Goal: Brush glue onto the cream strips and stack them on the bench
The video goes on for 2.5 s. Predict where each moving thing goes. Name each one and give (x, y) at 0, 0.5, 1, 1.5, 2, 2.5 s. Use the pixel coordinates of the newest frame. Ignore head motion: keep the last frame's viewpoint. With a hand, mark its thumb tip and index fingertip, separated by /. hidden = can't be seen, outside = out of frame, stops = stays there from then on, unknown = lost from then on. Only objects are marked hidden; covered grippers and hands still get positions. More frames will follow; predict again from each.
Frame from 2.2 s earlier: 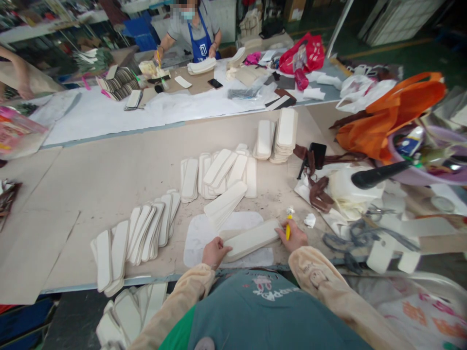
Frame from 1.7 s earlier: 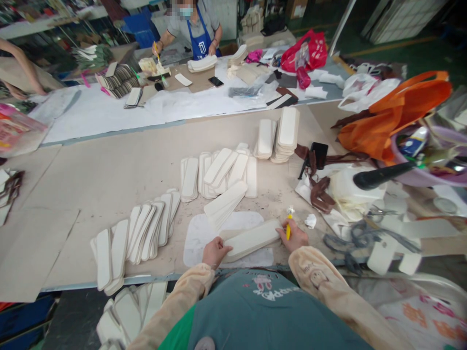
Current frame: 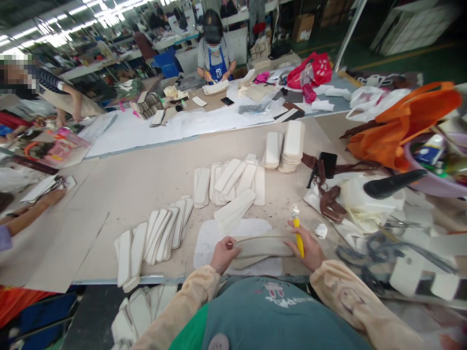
yellow-handled glue brush: (298, 236) (278, 242) (273, 243) (268, 241) (261, 241) (284, 242)
layered cream strip: (263, 247) (245, 237) (237, 238) (232, 233) (230, 234) (202, 200)
left hand: (243, 248)/(234, 248) (223, 210)/(220, 210) (207, 205)/(210, 207) (206, 205)/(207, 207) (217, 217)/(220, 212) (201, 193)/(199, 190)
right hand: (287, 242)/(290, 234) (261, 246)/(270, 239) (257, 247)/(265, 240) (251, 246)/(261, 241) (246, 243)/(258, 241) (271, 242)/(278, 241)

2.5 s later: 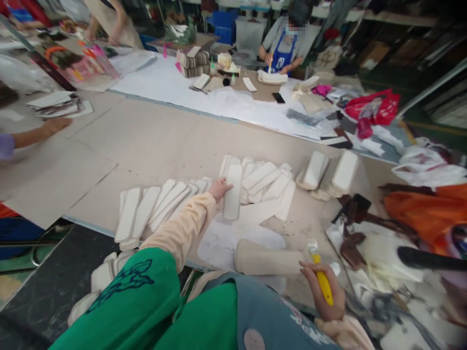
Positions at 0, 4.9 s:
left hand: (236, 185)/(233, 181) (250, 260)/(250, 246)

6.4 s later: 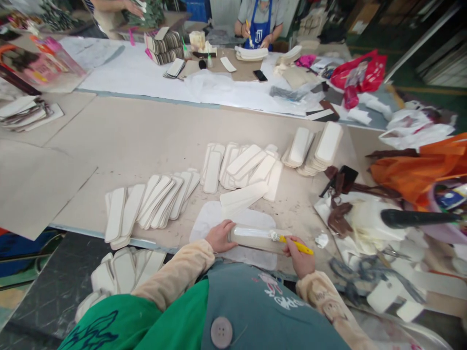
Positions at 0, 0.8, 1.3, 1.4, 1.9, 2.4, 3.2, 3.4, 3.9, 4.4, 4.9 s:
yellow-handled glue brush: (293, 243) (264, 242) (264, 245) (271, 247) (307, 259) (318, 257) (330, 260) (331, 262) (335, 261) (323, 246) (308, 249)
thin cream strip: (244, 194) (244, 194) (244, 194) (244, 194) (244, 194) (244, 194) (244, 195) (245, 195) (245, 194) (267, 236) (263, 243)
left hand: (236, 246)/(237, 225) (236, 247)/(237, 225) (236, 247)/(236, 226) (236, 247)/(237, 226) (236, 246)/(237, 226) (235, 246)/(236, 225) (228, 210)/(226, 201) (226, 202)/(225, 197) (226, 198)/(225, 195) (253, 233)/(248, 224) (237, 235)/(234, 235)
right hand: (287, 238)/(286, 239) (260, 240)/(257, 239) (260, 243)/(256, 243) (266, 244)/(263, 245) (300, 253)/(297, 251) (312, 251)/(309, 249) (325, 253)/(324, 248) (323, 255)/(323, 248) (327, 252)/(326, 244) (311, 253)/(314, 245) (296, 250)/(301, 247)

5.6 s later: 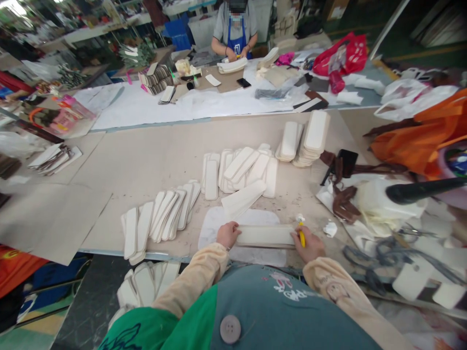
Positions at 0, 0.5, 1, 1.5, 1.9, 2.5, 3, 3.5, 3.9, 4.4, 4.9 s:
yellow-handled glue brush: (302, 234) (301, 234) (300, 232) (277, 237) (288, 241) (304, 230) (325, 231) (325, 223) (323, 219) (323, 221) (321, 223)
thin cream strip: (266, 235) (265, 236) (265, 234) (262, 235) (261, 235) (267, 235) (273, 227) (268, 219) (263, 219) (260, 219) (259, 222)
left hand: (239, 232)/(238, 227) (239, 232)/(238, 228) (239, 231)/(238, 228) (238, 231)/(238, 228) (238, 231)/(238, 227) (238, 232)/(239, 229) (242, 213)/(238, 208) (235, 205)/(238, 200) (229, 207)/(231, 201) (229, 215)/(227, 198) (229, 218)/(226, 201)
right hand: (293, 233)/(296, 232) (293, 233)/(296, 231) (293, 231)/(295, 230) (275, 242)/(273, 239) (283, 247)/(282, 241) (296, 233)/(298, 226) (306, 232)/(317, 227) (305, 224)/(319, 220) (300, 221)/(317, 215) (301, 225)/(319, 218) (303, 229)/(321, 222)

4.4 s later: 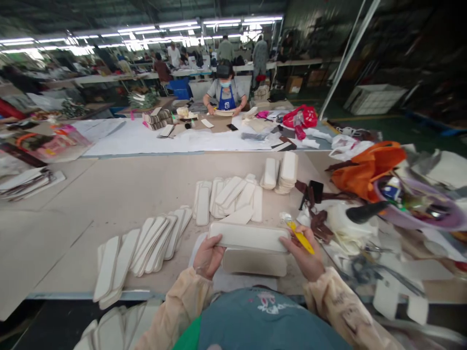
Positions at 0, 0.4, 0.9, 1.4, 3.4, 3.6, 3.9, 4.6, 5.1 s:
yellow-handled glue brush: (299, 236) (298, 238) (300, 243) (291, 243) hidden (276, 253) (268, 263) (247, 261) (283, 264)
thin cream strip: (250, 237) (249, 239) (257, 240) (250, 242) hidden (127, 260) stops
left hand: (223, 235)/(220, 220) (223, 237)/(220, 222) (229, 246)/(227, 226) (225, 238)/(221, 228) unknown
right hand: (283, 241)/(296, 234) (285, 244)/(299, 237) (284, 248)/(298, 236) (277, 247)/(286, 240) unknown

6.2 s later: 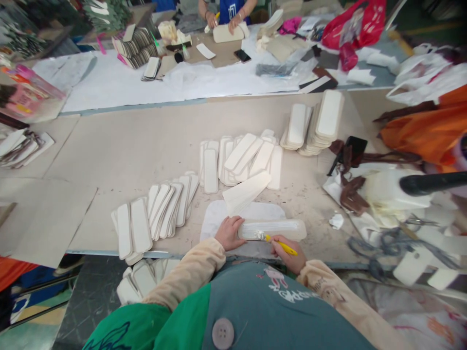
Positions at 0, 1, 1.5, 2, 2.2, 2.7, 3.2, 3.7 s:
yellow-handled glue brush: (277, 243) (327, 250) (360, 261) (351, 245) (348, 238) (321, 239) (315, 239) (311, 238)
thin cream strip: (247, 190) (247, 190) (248, 187) (265, 206) (295, 235) (275, 230) (272, 230) (270, 230)
left hand: (245, 243)/(246, 221) (240, 228)/(237, 211) (237, 194)/(234, 188) (250, 210)/(247, 209) (265, 233)/(260, 230) (246, 232)/(241, 225) stops
right hand: (274, 242)/(269, 244) (321, 248)/(317, 245) (349, 255)/(344, 251) unknown

